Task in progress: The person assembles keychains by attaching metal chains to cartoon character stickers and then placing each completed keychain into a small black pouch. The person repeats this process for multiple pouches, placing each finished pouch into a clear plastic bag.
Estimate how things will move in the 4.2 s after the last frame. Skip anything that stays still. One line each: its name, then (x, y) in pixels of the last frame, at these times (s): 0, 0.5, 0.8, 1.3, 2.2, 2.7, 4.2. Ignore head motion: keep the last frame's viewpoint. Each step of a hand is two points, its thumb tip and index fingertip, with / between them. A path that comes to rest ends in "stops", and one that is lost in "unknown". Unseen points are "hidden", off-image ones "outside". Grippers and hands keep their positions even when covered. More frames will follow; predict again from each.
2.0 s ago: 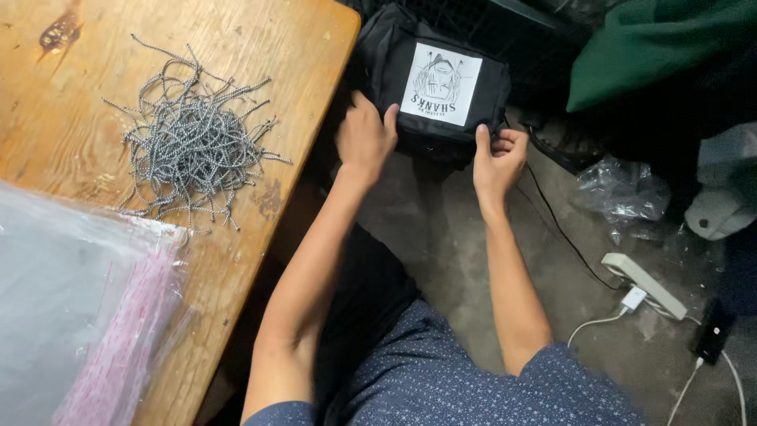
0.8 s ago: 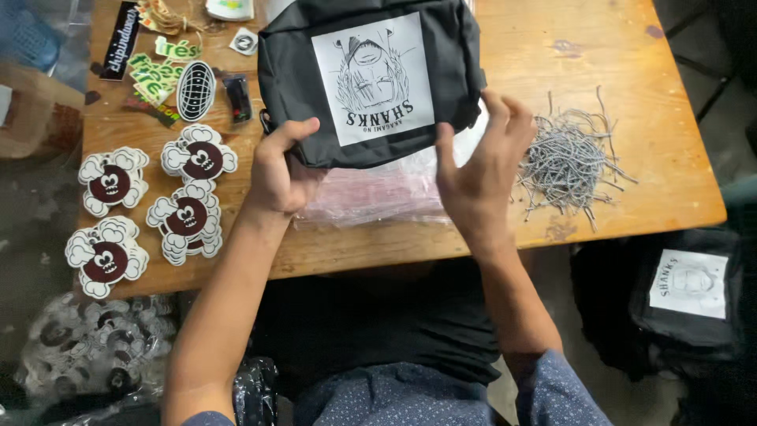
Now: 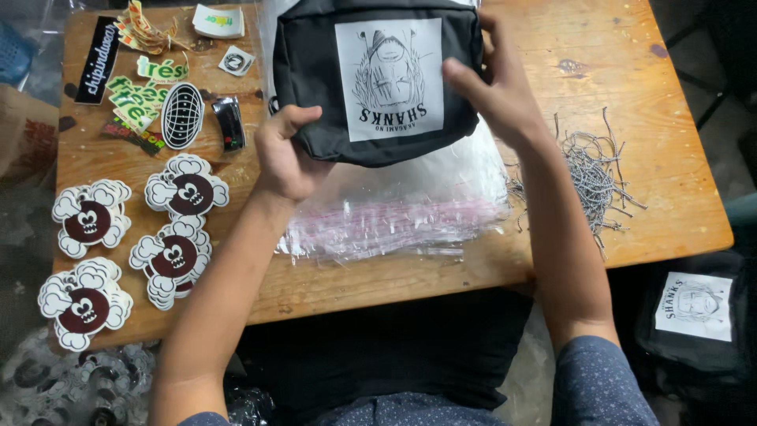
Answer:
black pouch with white Shanks label: (381, 78) (392, 59) (339, 86) (391, 159) (384, 127) (384, 121) (386, 153)
left hand: (319, 111)/(319, 111) (311, 150)/(350, 88) (333, 121)/(350, 140) (331, 124)/(368, 120) (329, 145)/(340, 114) (305, 139)/(320, 124) (498, 165)/(486, 152)
right hand: (449, 65)/(461, 25) (475, 54)/(478, 67) (392, 110)/(421, 45) (393, 142)/(401, 65) (375, 168)/(376, 86) (433, 99)/(452, 71) (553, 113)/(562, 121)

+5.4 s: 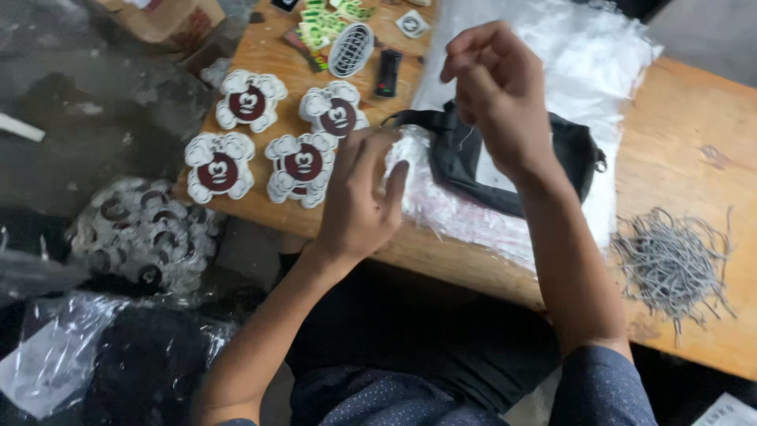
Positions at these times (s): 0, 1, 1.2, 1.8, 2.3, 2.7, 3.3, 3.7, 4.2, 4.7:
skull and crossbones cartoon tag: (302, 163) (339, 120) (476, 94) (569, 120) (561, 136) (555, 140) (556, 140) (553, 140) (559, 136) (548, 135)
short black-and-white cord: (467, 134) (502, 72) (510, 58) (565, 123) (604, 169) (597, 174) (594, 170) (569, 136) (600, 133) (592, 129)
left hand: (401, 161)/(400, 137) (334, 123)/(312, 96) (471, 96)/(472, 110) (554, 124)/(540, 139) (545, 145)/(551, 144) (548, 148)/(554, 146) (549, 147)/(553, 146) (537, 139)/(559, 136) (532, 133)/(557, 132) (523, 138)/(545, 131)
right hand: (458, 59)/(453, 54) (336, 146)/(349, 90) (458, 111)/(492, 56) (619, 119)/(614, 97) (581, 141)/(585, 141) (579, 144)/(583, 140) (578, 143)/(580, 138) (571, 146)/(565, 130) (627, 122)/(626, 127) (618, 124)/(618, 126)

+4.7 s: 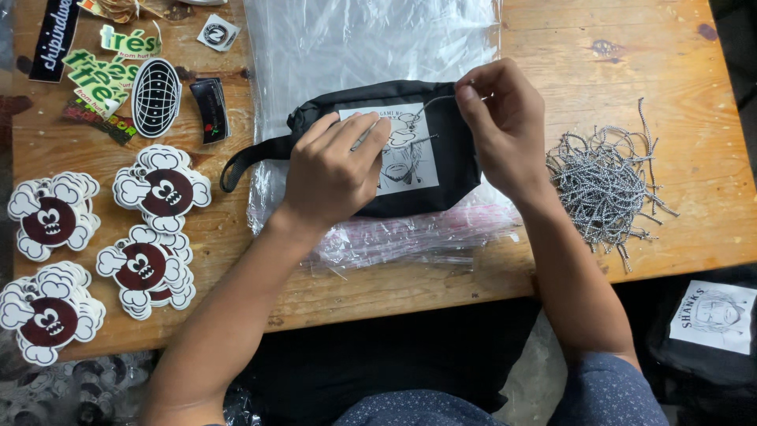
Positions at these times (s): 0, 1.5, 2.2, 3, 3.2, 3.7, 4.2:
skull and crossbones cartoon tag: (384, 134) (367, 161) (367, 161) (367, 161) (367, 161) (341, 159) (355, 159)
short black-and-white cord: (435, 103) (437, 139) (442, 135) (423, 144) (418, 145) (373, 131) (364, 108)
left hand: (368, 140)/(386, 124) (308, 131)/(339, 131) (324, 150)/(340, 144) (315, 141)/(327, 139) (311, 141)/(321, 141) (299, 114)/(292, 124) (350, 108)/(359, 102)
right hand: (460, 87)/(462, 89) (346, 153)/(347, 135) (346, 146)/(359, 134) (441, 154)/(439, 127) (447, 145)/(445, 138) (397, 134)/(376, 125) (367, 109)/(364, 95)

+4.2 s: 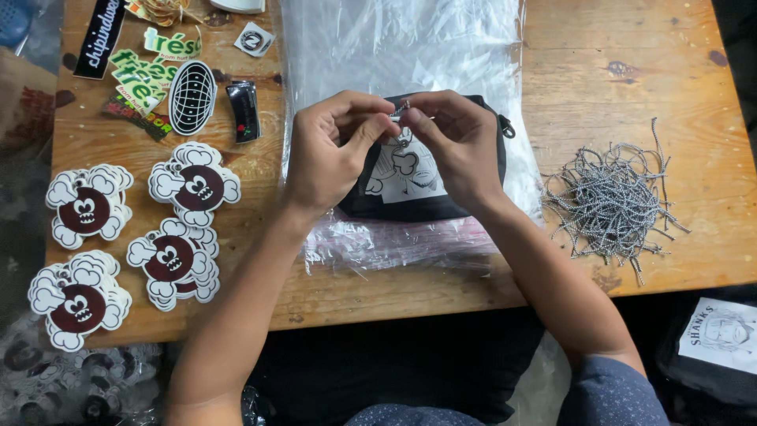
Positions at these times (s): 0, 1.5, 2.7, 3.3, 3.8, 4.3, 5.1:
short black-and-white cord: (400, 115) (400, 134) (396, 134) (395, 143) (394, 150) (401, 142) (400, 133)
left hand: (388, 114)/(397, 108) (399, 116)/(401, 124) (383, 130)/(403, 123) (387, 134)/(394, 137) (384, 139)/(380, 153) (399, 133)/(407, 135) (398, 131)/(400, 134)
right hand: (401, 115)/(398, 103) (406, 117)/(400, 110) (404, 133)/(398, 137) (404, 138)/(396, 146) (399, 149)/(396, 146) (403, 133)/(401, 135) (400, 132)/(404, 130)

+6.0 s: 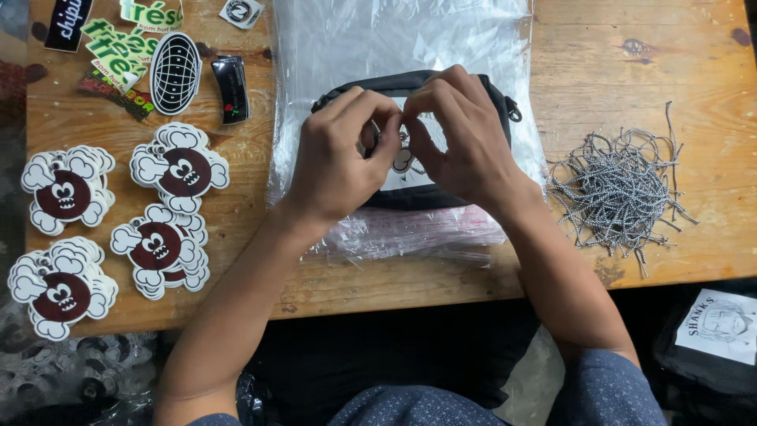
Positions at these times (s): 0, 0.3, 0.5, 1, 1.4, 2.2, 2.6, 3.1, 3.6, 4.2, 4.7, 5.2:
black pouch with white Shanks label: (412, 142) (412, 142) (412, 142) (412, 142) (412, 142) (412, 142) (412, 142) (412, 142) (401, 153) (407, 156) (423, 152) (452, 96)
skull and crossbones cartoon tag: (396, 150) (391, 153) (390, 154) (393, 150) (394, 145) (402, 120) (398, 149) (403, 152) (396, 139) (397, 153) (412, 162) (461, 96)
short black-and-white cord: (402, 123) (399, 122) (397, 120) (396, 119) (397, 115) (375, 106) (335, 167) (335, 167) (335, 167) (335, 167) (364, 216) (474, 253)
left hand: (396, 116)/(394, 127) (397, 112)/(396, 125) (395, 107)/(392, 123) (396, 112)/(391, 118) (388, 109)/(383, 113) (372, 101)/(370, 108) (331, 80)/(327, 69) (341, 187)/(333, 143) (272, 179)/(287, 157) (344, 100)/(325, 68) (379, 172)/(366, 146) (437, 156)/(407, 136)
right hand: (411, 112)/(413, 117) (409, 106)/(416, 111) (406, 114)/(405, 111) (401, 112)/(407, 114) (407, 107)/(418, 109) (412, 123)/(425, 90) (428, 147)/(450, 125) (388, 162)/(410, 127) (409, 118)/(417, 122) (476, 131)/(528, 140) (506, 99)/(521, 105) (570, 167)/(578, 123)

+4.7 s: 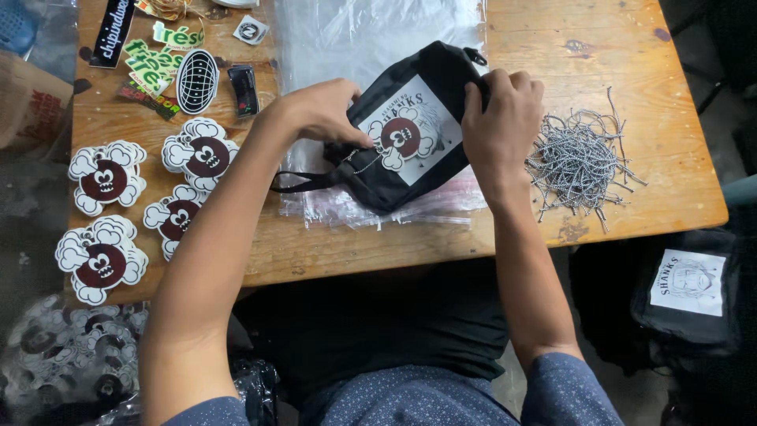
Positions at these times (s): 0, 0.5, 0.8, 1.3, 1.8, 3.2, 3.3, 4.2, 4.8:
black pouch with white Shanks label: (408, 128) (422, 59) (467, 108) (501, 180) (512, 183) (498, 169) (488, 159) (427, 83) (428, 63)
skull and crossbones cartoon tag: (400, 137) (428, 59) (483, 123) (504, 185) (514, 189) (507, 171) (492, 160) (428, 86) (430, 65)
short black-and-white cord: (363, 162) (436, 130) (500, 192) (537, 227) (548, 228) (556, 217) (533, 207) hidden hidden
clear plastic bag: (373, 65) (373, 65) (373, 65) (373, 65) (388, 96) (390, 87) (389, 85) (395, 89) (395, 89)
left hand: (373, 145)/(361, 127) (414, 105)/(392, 97) (492, 159)/(459, 165) (384, 176)/(374, 160) (386, 182)/(377, 160) (407, 125)/(392, 111) (416, 127)/(408, 110) (372, 177)/(392, 167) (330, 198)/(340, 188)
right hand: (471, 83)/(484, 88) (516, 115)/(523, 88) (495, 164)/(487, 153) (519, 196)/(540, 189) (530, 199)/(556, 192) (529, 191)/(542, 174) (514, 179)/(530, 162) (449, 118)/(463, 118) (441, 129)/(465, 131)

